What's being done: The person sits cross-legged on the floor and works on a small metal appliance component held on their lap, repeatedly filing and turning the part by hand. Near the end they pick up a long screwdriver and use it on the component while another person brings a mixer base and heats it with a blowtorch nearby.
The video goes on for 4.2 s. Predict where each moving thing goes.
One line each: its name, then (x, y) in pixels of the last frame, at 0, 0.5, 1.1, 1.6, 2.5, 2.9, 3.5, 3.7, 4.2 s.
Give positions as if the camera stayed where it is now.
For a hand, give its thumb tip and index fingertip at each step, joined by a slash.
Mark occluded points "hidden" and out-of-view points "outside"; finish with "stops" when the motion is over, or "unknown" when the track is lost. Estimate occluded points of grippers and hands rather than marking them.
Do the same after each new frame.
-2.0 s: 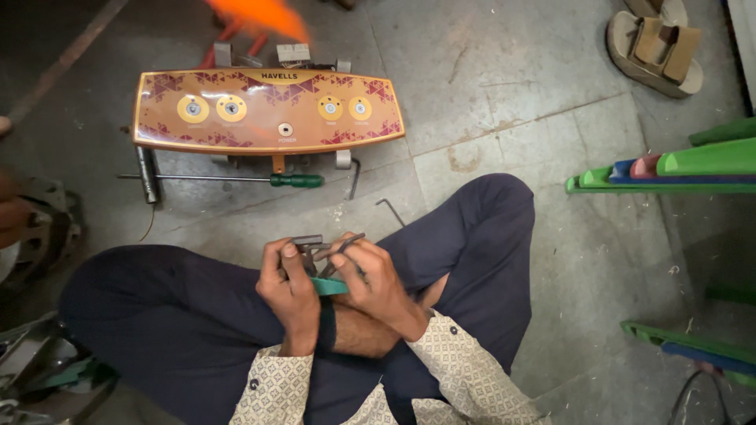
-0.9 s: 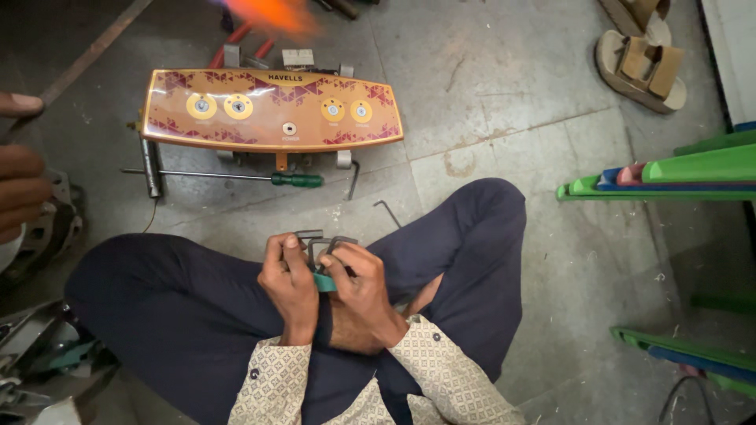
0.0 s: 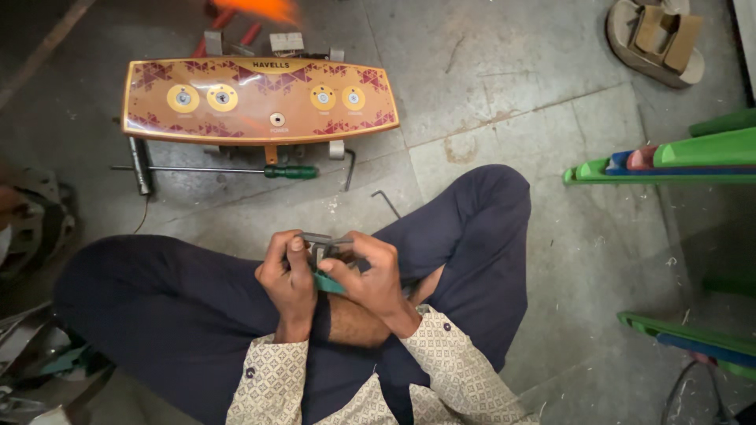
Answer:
green holder with hex keys: (323, 273) (323, 268) (326, 264) (330, 262) (333, 268) (336, 265) (337, 275) (335, 272) (330, 263)
left hand: (296, 235)/(301, 236) (298, 234)/(302, 234) (302, 230)/(303, 228) (312, 225)/(309, 224) (324, 259)/(310, 253) (338, 277)/(322, 264) (349, 283)/(332, 268) (347, 278)/(330, 266) (341, 259)/(325, 261)
right hand: (320, 264)/(334, 251) (316, 259)/(330, 252) (334, 238)/(337, 211) (344, 235)/(347, 218) (378, 244)/(323, 245) (372, 239)/(324, 241) (382, 248)/(327, 232) (372, 247)/(326, 232) (364, 237)/(318, 237)

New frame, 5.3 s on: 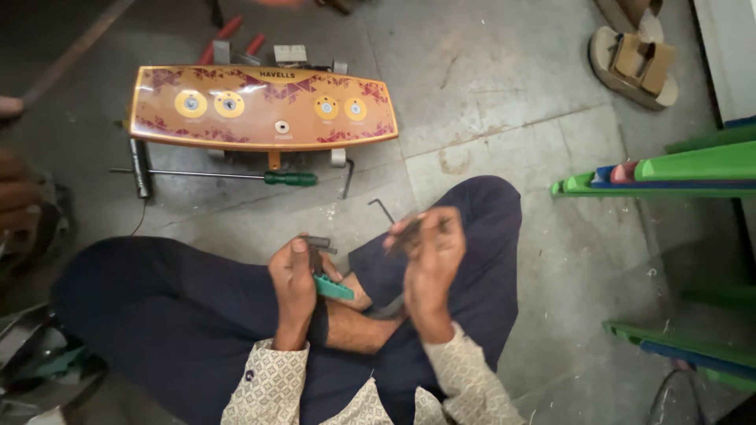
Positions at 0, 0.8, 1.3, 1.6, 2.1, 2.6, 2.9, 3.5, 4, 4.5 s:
green holder with hex keys: (325, 276) (327, 286) (331, 287) (332, 288) (330, 283) (330, 279) (320, 283) (325, 296) (330, 307) (329, 302)
dark hex key: (403, 236) (345, 271) (347, 266) (347, 267) (341, 267) (343, 263) (343, 273) (358, 289) (411, 261) (381, 275)
left hand: (297, 239)/(323, 260) (298, 254)/(317, 274) (307, 250)/(314, 271) (312, 247)/(311, 266) (310, 242)/(313, 253) (307, 235)/(312, 252) (275, 264)/(310, 271) (257, 285)/(337, 253) (277, 298)/(357, 277) (275, 293)/(347, 267)
right hand: (432, 216)/(425, 220) (368, 258)/(376, 255) (364, 253)/(365, 237) (357, 251)/(357, 238) (354, 251)/(357, 241) (356, 244)/(357, 232) (354, 262)/(356, 254) (358, 284)/(366, 276) (407, 252)/(413, 246) (390, 264)/(387, 258)

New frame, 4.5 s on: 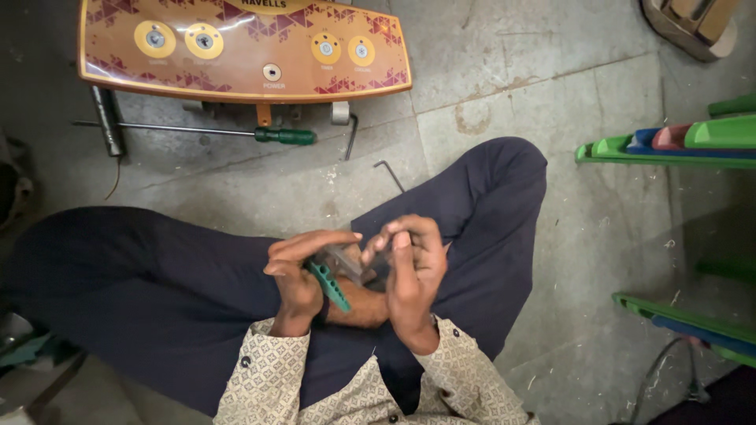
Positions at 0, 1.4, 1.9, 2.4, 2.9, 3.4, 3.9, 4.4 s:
green holder with hex keys: (331, 280) (317, 258) (317, 257) (318, 257) (321, 264) (331, 264) (336, 270) (346, 270)
dark hex key: (387, 250) (380, 255) (376, 264) (348, 246) (357, 242) (344, 248) hidden hidden
left hand: (271, 273)/(350, 239) (252, 265)/(311, 242) (253, 263)/(317, 239) (256, 260)/(316, 240) (274, 241)/(315, 240) (292, 225)/(317, 238) (301, 219)/(324, 237) (331, 210)/(338, 232)
right hand: (397, 238)/(395, 231) (380, 231)/(373, 217) (373, 239)/(367, 227) (376, 238)/(374, 229) (365, 234)/(357, 226) (366, 237)/(356, 227) (378, 256)/(380, 250) (385, 274)/(384, 250)

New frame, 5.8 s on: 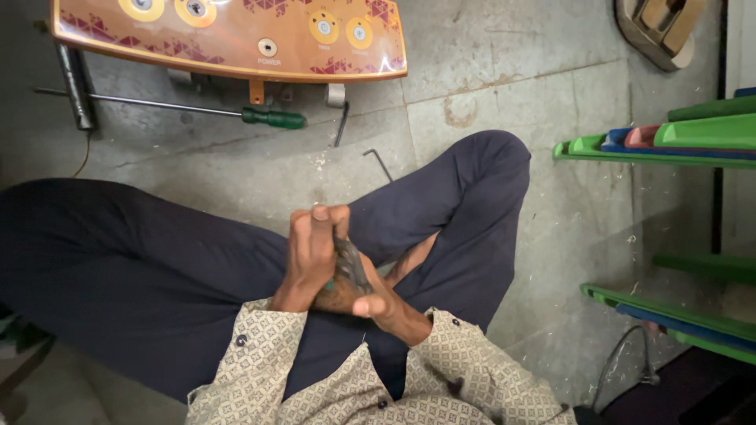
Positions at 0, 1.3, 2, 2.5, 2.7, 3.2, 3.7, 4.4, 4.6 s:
green holder with hex keys: (339, 269) (358, 271) (350, 288) (329, 261) (301, 241) (313, 240) (315, 259) (307, 268) (307, 269)
thin hex key: (380, 162) (380, 162) (380, 162) (380, 162) (380, 162) (372, 160) (352, 241) (345, 262) (345, 268)
left hand: (322, 206)/(330, 238) (381, 220)/(377, 232) (382, 233)/(372, 245) (310, 184)/(324, 211) (262, 174)/(283, 204) (279, 181)/(295, 206) (271, 206)/(299, 225) (256, 256)/(295, 251) (253, 260)/(297, 251)
right hand: (358, 306)/(330, 241) (403, 289)/(338, 272) (394, 317)/(318, 288) (405, 258)/(340, 224) (372, 167)/(379, 143) (363, 162)/(365, 152) (362, 230)/(360, 220) (359, 261)/(360, 258) (354, 269)/(354, 268)

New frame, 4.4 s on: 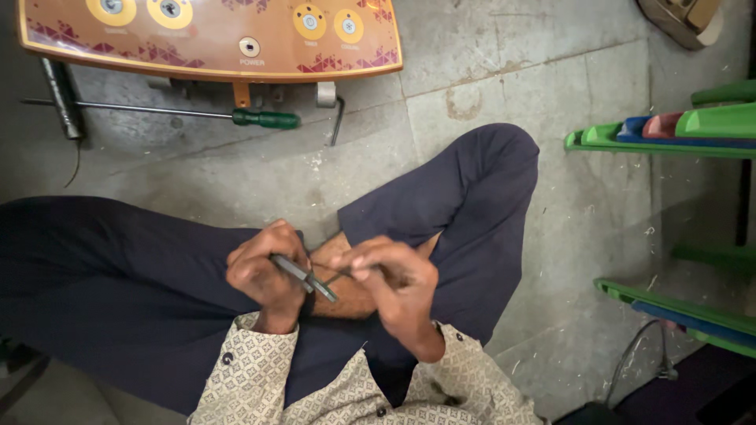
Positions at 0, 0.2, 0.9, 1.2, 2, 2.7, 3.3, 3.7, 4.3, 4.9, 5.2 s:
green holder with hex keys: (302, 276) (303, 278) (311, 272) (319, 268) (325, 251) (325, 270) (335, 273) (313, 262) (318, 263) stops
left hand: (247, 268)/(292, 257) (244, 273)/(293, 257) (263, 239)/(292, 246) (278, 212)/(300, 233) (293, 202)/(306, 228) (285, 252)/(302, 245) (308, 256)/(310, 254) (274, 235)/(293, 239) (278, 226)/(297, 237) (281, 227)/(298, 239) (287, 228)/(301, 240)
right hand: (357, 266)/(358, 263) (352, 275)/(352, 275) (345, 277)/(343, 273) (343, 272)/(343, 266) (381, 267)/(346, 285) (362, 277)/(325, 275) (361, 274)/(331, 280) (350, 280)/(329, 252) (373, 260)/(366, 257) (359, 257)/(354, 252) (337, 271)/(340, 265)

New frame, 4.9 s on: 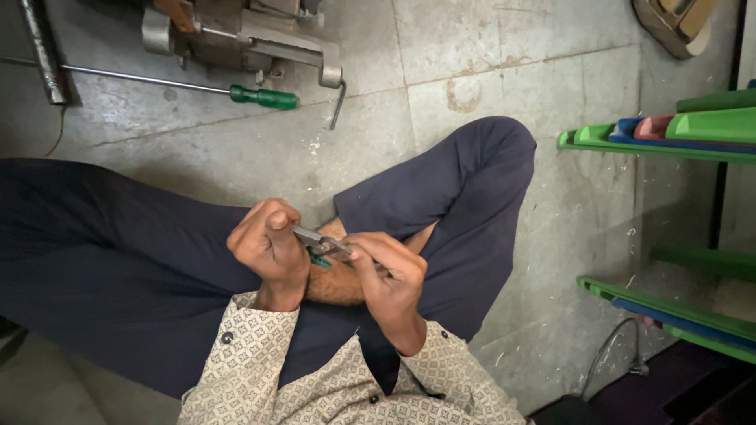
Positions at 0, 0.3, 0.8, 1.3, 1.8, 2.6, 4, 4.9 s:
green holder with hex keys: (314, 250) (316, 248) (303, 235) (298, 224) (281, 258) (249, 234) (307, 251) (299, 280)
medium hex key: (338, 105) (338, 105) (338, 105) (348, 100) (341, 172) (337, 190) (336, 241) (298, 230)
left hand: (278, 207)/(292, 223) (284, 209)/(296, 223) (246, 178)/(277, 199) (231, 176)/(266, 197) (225, 176)/(265, 204) (180, 161)/(244, 201) (229, 246)/(303, 216) (236, 188)/(304, 230)
right hand: (354, 243)/(349, 238) (331, 257)/(334, 251) (371, 222)/(353, 213) (335, 112)/(346, 85) (361, 147)/(353, 136) (343, 178)/(332, 171) (348, 239)/(345, 237) (300, 248)/(302, 235)

